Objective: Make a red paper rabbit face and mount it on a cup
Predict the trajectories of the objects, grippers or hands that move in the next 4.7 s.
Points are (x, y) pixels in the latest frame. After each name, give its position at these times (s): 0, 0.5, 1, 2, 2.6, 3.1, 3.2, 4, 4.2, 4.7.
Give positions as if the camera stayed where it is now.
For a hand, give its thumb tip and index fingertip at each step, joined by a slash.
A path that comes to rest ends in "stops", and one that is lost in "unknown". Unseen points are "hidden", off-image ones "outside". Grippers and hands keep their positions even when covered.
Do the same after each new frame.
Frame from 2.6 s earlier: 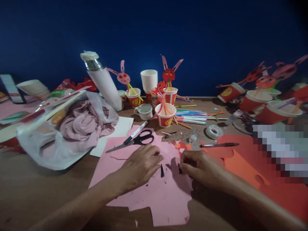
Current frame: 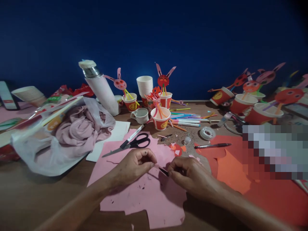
red paper rabbit face: (178, 149) (178, 149) (178, 149) (178, 149) (178, 149) (178, 149) (176, 149) (179, 146) (181, 139) (177, 146)
black and pink paper ear: (161, 169) (157, 158) (157, 158) (157, 158) (157, 158) (157, 158) (157, 158) (157, 158) (157, 158) hidden
black and pink paper ear: (165, 173) (173, 169) stops
left hand: (152, 165)/(155, 166) (149, 155)/(150, 156) (146, 153)/(150, 156) (144, 146)/(146, 152) (150, 150)/(151, 145) (152, 160)/(155, 152) (151, 160)/(154, 152) (149, 159)/(153, 153) (148, 155)/(152, 152) (174, 149)/(173, 151)
right hand: (172, 171)/(171, 179) (184, 153)/(179, 157) (186, 158)/(184, 164) (178, 184)/(174, 190) (175, 208)/(169, 207) (189, 153)/(185, 153) (185, 152)/(183, 152) (185, 146)/(185, 149) (188, 138)/(188, 142) (182, 143)/(185, 148)

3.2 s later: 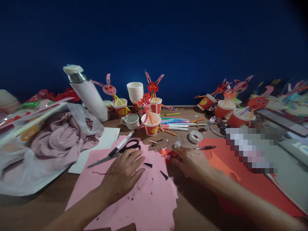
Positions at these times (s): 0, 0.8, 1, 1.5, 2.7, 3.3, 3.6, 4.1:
red paper rabbit face: (167, 154) (169, 151) (171, 145) (167, 151) (168, 159) (166, 158) (162, 155) (160, 175)
left hand: (142, 167)/(145, 159) (140, 166)/(144, 159) (138, 163)/(143, 159) (164, 154)/(164, 156) (164, 157)/(160, 165) (164, 155)/(158, 164) (160, 153)/(155, 162) (162, 192)/(161, 184)
right hand: (175, 157)/(174, 156) (175, 150)/(175, 153) (177, 143)/(178, 146) (171, 149)/(175, 153) (175, 149)/(174, 153) (174, 160)/(174, 166) (172, 155)/(171, 165) (165, 169)/(168, 182)

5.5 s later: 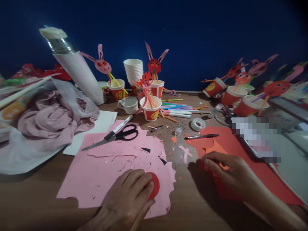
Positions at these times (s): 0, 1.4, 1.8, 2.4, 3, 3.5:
glue bottle with blue label: (216, 110) (216, 110) (216, 111) (170, 150) (158, 145) (161, 146)
left hand: (155, 197)/(155, 186) (151, 192)/(154, 189) (147, 190)/(153, 188) (153, 167)/(157, 158) (155, 148)/(155, 148) (155, 150)/(154, 148)
right hand: (206, 159)/(204, 165) (209, 119)/(209, 118) (216, 110)/(221, 107) (165, 158)/(160, 148) (164, 148)/(163, 155) (164, 148)/(168, 158)

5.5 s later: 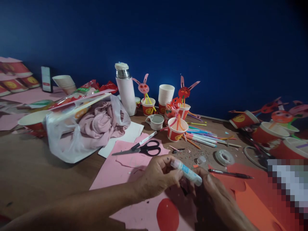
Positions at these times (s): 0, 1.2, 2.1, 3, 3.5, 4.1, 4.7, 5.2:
glue bottle with blue label: (187, 172) (188, 174) (186, 174) (186, 176) (186, 175) (186, 178) (196, 175) (202, 185)
left hand: (186, 175)/(182, 171) (188, 177)/(183, 174) (190, 176)/(182, 170) (187, 179)/(181, 173) (187, 178)/(182, 173) (190, 185)/(185, 177) (193, 188)/(187, 163) outside/(175, 229)
right hand: (198, 172)/(192, 189) (199, 168)/(196, 195) (195, 179)/(195, 194) (193, 176)/(195, 195) (195, 177)/(196, 193) (194, 171)/(196, 192) (200, 177)/(198, 170) (204, 184)/(199, 182)

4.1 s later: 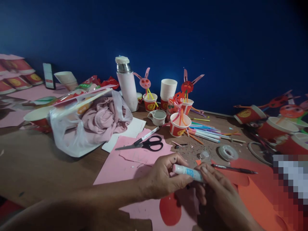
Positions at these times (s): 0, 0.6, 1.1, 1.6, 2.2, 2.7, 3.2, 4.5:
red paper rabbit face: (170, 209) (170, 209) (171, 204) (172, 204) (174, 214) (170, 170) (173, 191) (172, 192)
glue bottle with blue label: (189, 173) (199, 169) (205, 180) (195, 180) (195, 178) (205, 170) (205, 171) (184, 184)
left hand: (193, 179)/(188, 171) (196, 182)/(189, 158) outside/(178, 220) outside/(177, 226) (174, 223)/(174, 213) (165, 160)/(162, 171) (172, 200)/(173, 203) unknown
right hand: (197, 166)/(199, 186) (203, 172)/(200, 165) (207, 178)/(202, 177) (194, 180)/(190, 175) (191, 177)/(190, 179) (207, 166)/(206, 170) (205, 166)/(204, 171) (179, 187)/(181, 182)

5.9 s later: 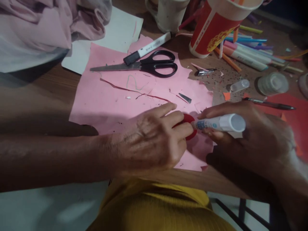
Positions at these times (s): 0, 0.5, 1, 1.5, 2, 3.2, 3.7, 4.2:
glue bottle with blue label: (219, 124) (215, 116) (219, 132) (217, 117) (218, 116) (218, 137) (287, 91) (279, 98)
left hand: (182, 139)/(176, 143) (185, 142)/(175, 145) (180, 140)/(172, 148) (184, 141)/(177, 143) (184, 141)/(178, 143) (181, 141)/(171, 151) (180, 142)/(175, 147) (185, 132)/(194, 138)
right hand: (203, 125)/(203, 121) (203, 118)/(200, 113) (204, 134)/(205, 133) (203, 120)/(202, 113) (205, 120)/(204, 114) (201, 139)/(202, 136) outside/(296, 85) outside/(266, 91)

